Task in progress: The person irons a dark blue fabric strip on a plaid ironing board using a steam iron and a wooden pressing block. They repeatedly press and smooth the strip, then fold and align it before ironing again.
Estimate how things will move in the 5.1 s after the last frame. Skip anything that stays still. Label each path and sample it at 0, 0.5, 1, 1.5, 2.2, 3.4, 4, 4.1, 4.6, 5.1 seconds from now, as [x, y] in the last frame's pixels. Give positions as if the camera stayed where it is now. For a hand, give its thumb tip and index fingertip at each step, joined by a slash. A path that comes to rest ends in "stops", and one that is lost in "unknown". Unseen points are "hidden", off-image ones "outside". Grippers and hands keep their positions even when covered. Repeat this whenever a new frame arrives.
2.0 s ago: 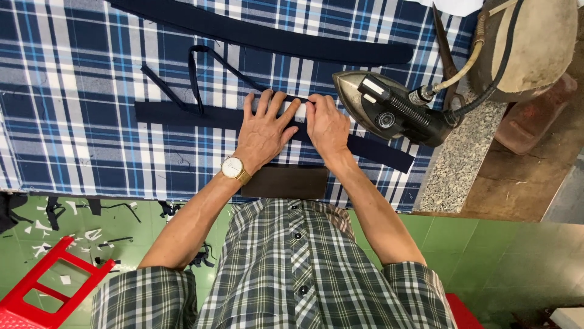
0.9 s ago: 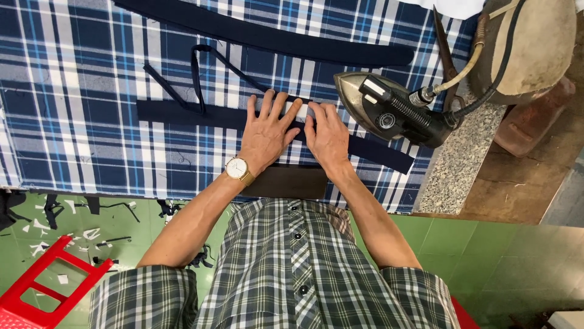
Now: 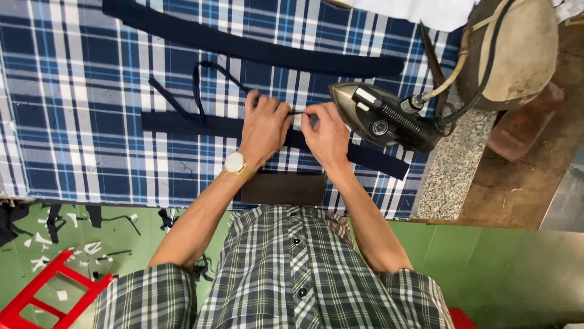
narrow dark blue fabric strip: [213, 64] [257, 156] [327, 188] [341, 189] [380, 170] [379, 169] [389, 171] [387, 170] [387, 178] [376, 173]
left hand: [292, 116]/[287, 114] [331, 166]/[329, 167] [318, 191]/[325, 191] [327, 197]/[334, 203] [316, 201]/[321, 185] [294, 192]/[297, 197] [299, 195]/[297, 199] [296, 192]/[294, 197] [288, 191]/[299, 192] [280, 181]/[286, 180]
right hand: [304, 115]/[306, 112] [337, 148]/[321, 146] [432, 145]/[418, 158] [389, 165]/[377, 155] [438, 155]/[427, 143] [439, 159]/[432, 141] [448, 160]/[449, 147] [448, 160]/[449, 148] [453, 163]/[453, 152] [460, 165]/[441, 150]

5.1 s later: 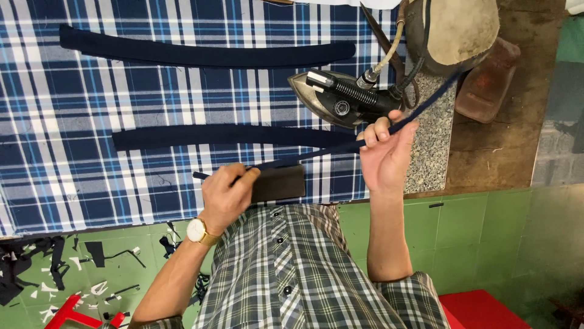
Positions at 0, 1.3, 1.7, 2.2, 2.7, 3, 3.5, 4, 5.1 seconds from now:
narrow dark blue fabric strip: [338, 149] [175, 88] [172, 102] [163, 97] [157, 92] [151, 79] [151, 80] [151, 78] [88, 61]
left hand: [250, 175]/[255, 173] [236, 106]/[241, 105] [233, 117]/[237, 116] [230, 106]/[227, 115] [230, 101]/[225, 105] [230, 104]/[232, 99] [253, 129]/[260, 111] [260, 126]/[262, 106] outside
right hand: [413, 126]/[393, 115] [279, 112]/[269, 118] [283, 121]/[283, 108] [275, 124]/[278, 116] [278, 120]/[279, 118] [277, 119]/[279, 124] [278, 121]/[281, 117] [278, 118]/[280, 112] [259, 126]/[254, 109]

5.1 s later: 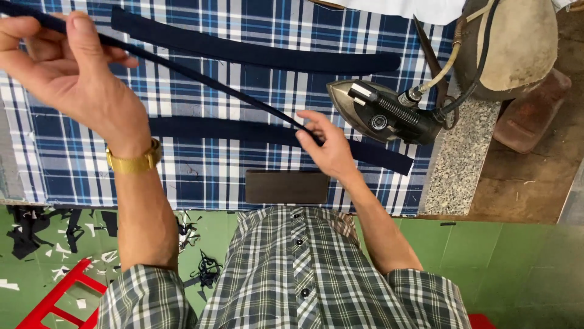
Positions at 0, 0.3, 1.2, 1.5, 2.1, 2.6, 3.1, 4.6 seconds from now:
narrow dark blue fabric strip: [155, 58] [186, 85] [191, 80] [186, 82] [179, 73] [179, 70] [177, 73] [186, 81]
steam iron with black handle: [382, 111] [382, 111] [382, 111] [382, 111] [382, 111] [382, 111] [384, 109] [323, 106]
left hand: [75, 26]/[46, 26] [112, 60]/[104, 68] [237, 95]/[239, 94] [227, 93]/[223, 97] [264, 112]/[270, 94] [292, 128]/[285, 101] [303, 135]/[288, 103] [273, 131]/[257, 99]
right hand: [300, 133]/[297, 115] [298, 119]/[297, 114] [306, 120]/[306, 111] [296, 125]/[297, 115] [303, 111]/[305, 112] [360, 111]/[378, 91] [369, 115]/[373, 92] [292, 121]/[304, 102]

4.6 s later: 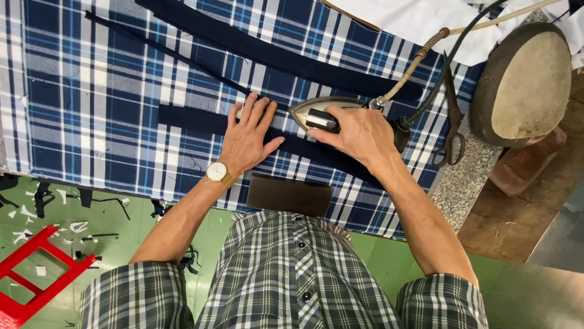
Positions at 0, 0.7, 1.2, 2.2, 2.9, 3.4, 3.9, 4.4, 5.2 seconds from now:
narrow dark blue fabric strip: [206, 71] [206, 76] [210, 82] [201, 85] [198, 83] [201, 83] [195, 82] [182, 80] [156, 73]
steam iron with black handle: [345, 124] [324, 117] [314, 113] [297, 107] [275, 100] [266, 97] [254, 94] [241, 90] [214, 83]
left hand: [287, 137]/[277, 102] [245, 104]/[245, 82] [223, 86]/[225, 86] [216, 93]/[217, 90] [206, 94]/[211, 89] [201, 99]/[201, 83] [194, 104]/[189, 81] [176, 100]/[169, 75] [157, 95]/[143, 68]
right hand: [314, 135]/[327, 116] [287, 130]/[304, 108] [278, 124]/[292, 99] [257, 114]/[277, 92] [238, 109]/[254, 85] [228, 107]/[243, 81] [213, 102]/[231, 78] [198, 102]/[218, 76] [173, 94]/[192, 67]

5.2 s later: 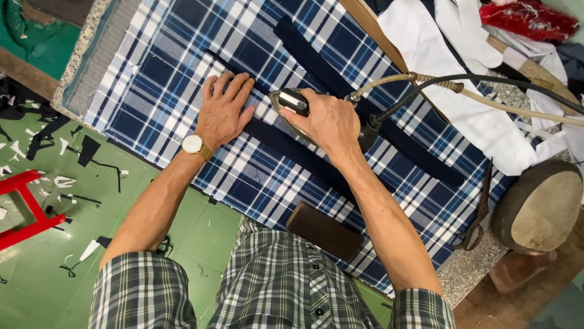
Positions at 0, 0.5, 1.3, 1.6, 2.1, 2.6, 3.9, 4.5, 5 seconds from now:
narrow dark blue fabric strip: [263, 89] [259, 86] [260, 86] [258, 85] [250, 79] [247, 77] [248, 79] [240, 75] [238, 74]
steam iron with black handle: [319, 119] [317, 115] [317, 115] [317, 115] [306, 107] [303, 103] [303, 102] [293, 93] [291, 92]
left hand: [256, 106]/[253, 80] [240, 71]/[247, 69] [246, 72]/[240, 79] [247, 80]/[244, 79] [242, 77]/[243, 76] [240, 84]/[242, 74] [236, 88]/[244, 75] [235, 93]/[237, 68] [234, 94]/[236, 67]
right hand: [284, 115]/[303, 98] [280, 109]/[301, 94] [280, 110]/[301, 93] [280, 112]/[301, 97] [270, 104]/[291, 89] [263, 99]/[286, 84] [263, 96]/[287, 83] [255, 90]/[276, 75] [252, 90]/[274, 74]

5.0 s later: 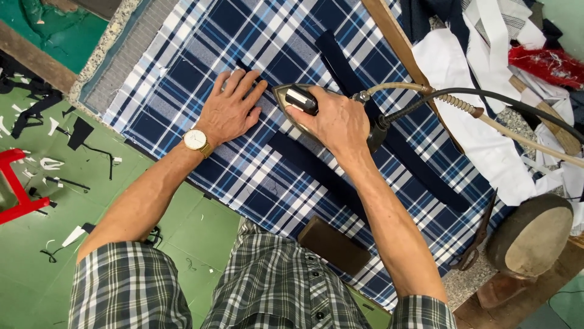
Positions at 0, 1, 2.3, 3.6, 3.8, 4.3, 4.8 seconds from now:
steam iron with black handle: [326, 116] [335, 127] [333, 124] [330, 119] [327, 116] [323, 111] [317, 108]
left hand: [263, 107]/[268, 81] [265, 107]/[272, 86] [266, 87]/[265, 77] [257, 79]/[254, 88] [258, 80]/[255, 87] [259, 75]/[259, 81] [256, 75]/[248, 79]
right hand: [288, 111]/[309, 95] [299, 122]/[321, 108] [298, 115]/[321, 100] [293, 111]/[315, 94] [291, 108]/[311, 91] [285, 104]/[309, 89] [280, 100]/[303, 84]

